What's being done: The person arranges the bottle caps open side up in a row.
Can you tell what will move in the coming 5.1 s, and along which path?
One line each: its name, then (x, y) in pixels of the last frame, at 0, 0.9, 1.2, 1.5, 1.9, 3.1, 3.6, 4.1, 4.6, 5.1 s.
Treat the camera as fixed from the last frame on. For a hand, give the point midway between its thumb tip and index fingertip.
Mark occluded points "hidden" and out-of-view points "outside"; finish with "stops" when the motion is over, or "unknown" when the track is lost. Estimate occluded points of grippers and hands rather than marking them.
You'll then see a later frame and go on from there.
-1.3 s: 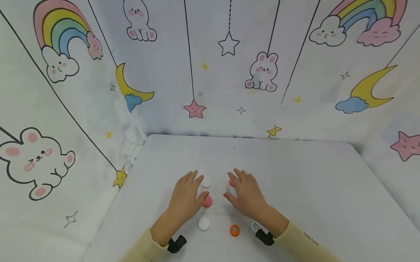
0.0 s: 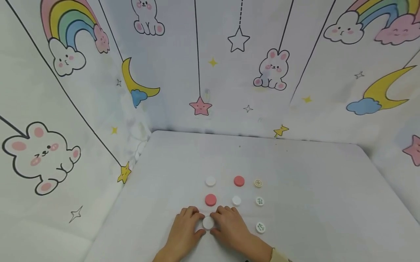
left hand: (205, 226) (206, 223) (206, 221) (207, 219) (204, 217) (204, 225) (203, 225) (216, 218) (231, 225) (236, 228)
right hand: (213, 225) (211, 220) (211, 218) (210, 218) (209, 219) (210, 225) (210, 225) (229, 214) (240, 222) (245, 229)

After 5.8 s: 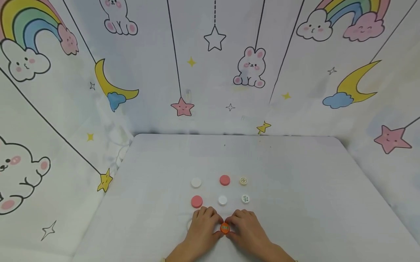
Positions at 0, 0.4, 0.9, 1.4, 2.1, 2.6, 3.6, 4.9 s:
orange bottle cap: (225, 228) (225, 227) (225, 225) (225, 220) (224, 217) (223, 216) (224, 218) (223, 226)
left hand: (224, 229) (224, 229) (223, 227) (224, 222) (224, 217) (221, 212) (223, 220) (224, 228)
right hand: (227, 231) (227, 230) (227, 228) (227, 224) (226, 220) (225, 219) (225, 221) (225, 229)

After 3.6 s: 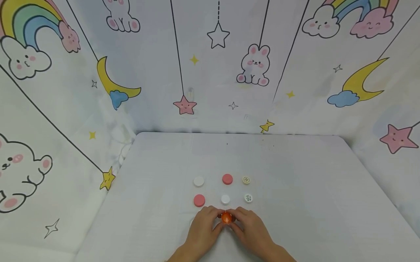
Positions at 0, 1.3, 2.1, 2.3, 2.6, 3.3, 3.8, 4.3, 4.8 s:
left hand: (226, 220) (226, 228) (228, 223) (233, 223) (240, 224) (246, 226) stops
right hand: (228, 221) (228, 228) (233, 225) (240, 223) (249, 225) (253, 227) stops

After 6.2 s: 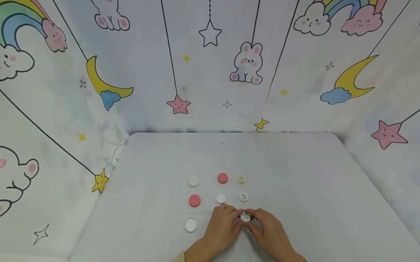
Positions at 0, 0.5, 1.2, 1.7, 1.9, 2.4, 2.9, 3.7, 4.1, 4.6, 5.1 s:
white bottle cap with green print: (245, 217) (245, 216) (244, 219) (246, 218) (247, 218) (246, 218) (245, 219) (243, 224) stops
left hand: (245, 218) (246, 218) (244, 216) (244, 218) (245, 219) (244, 219) (244, 221) (243, 226) (243, 227) (242, 221) (240, 210)
right hand: (247, 219) (247, 219) (246, 219) (246, 220) (248, 220) (247, 220) (247, 222) (244, 227) (244, 228) (244, 225) (242, 212)

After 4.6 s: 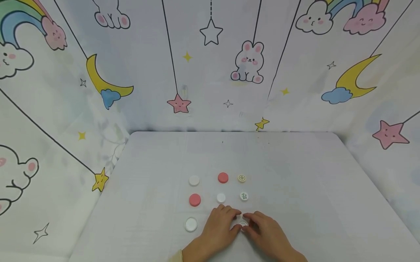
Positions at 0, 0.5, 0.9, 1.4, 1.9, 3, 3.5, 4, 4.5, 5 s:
left hand: (243, 221) (240, 210) (238, 200) (239, 195) (242, 197) (243, 197) (245, 195) (246, 193) (247, 190) (245, 187)
right hand: (245, 225) (243, 212) (246, 202) (245, 197) (247, 198) (246, 198) (248, 197) (249, 194) stops

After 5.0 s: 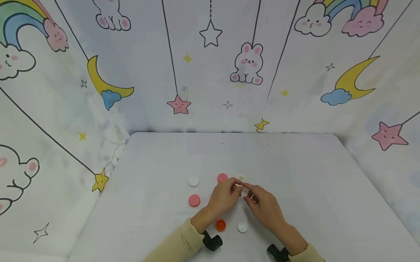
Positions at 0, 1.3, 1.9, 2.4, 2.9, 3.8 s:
left hand: (244, 188) (244, 193) (245, 194) (244, 194) (244, 196) (242, 200)
right hand: (245, 193) (247, 193) (246, 194) (246, 195) (247, 197) (246, 201)

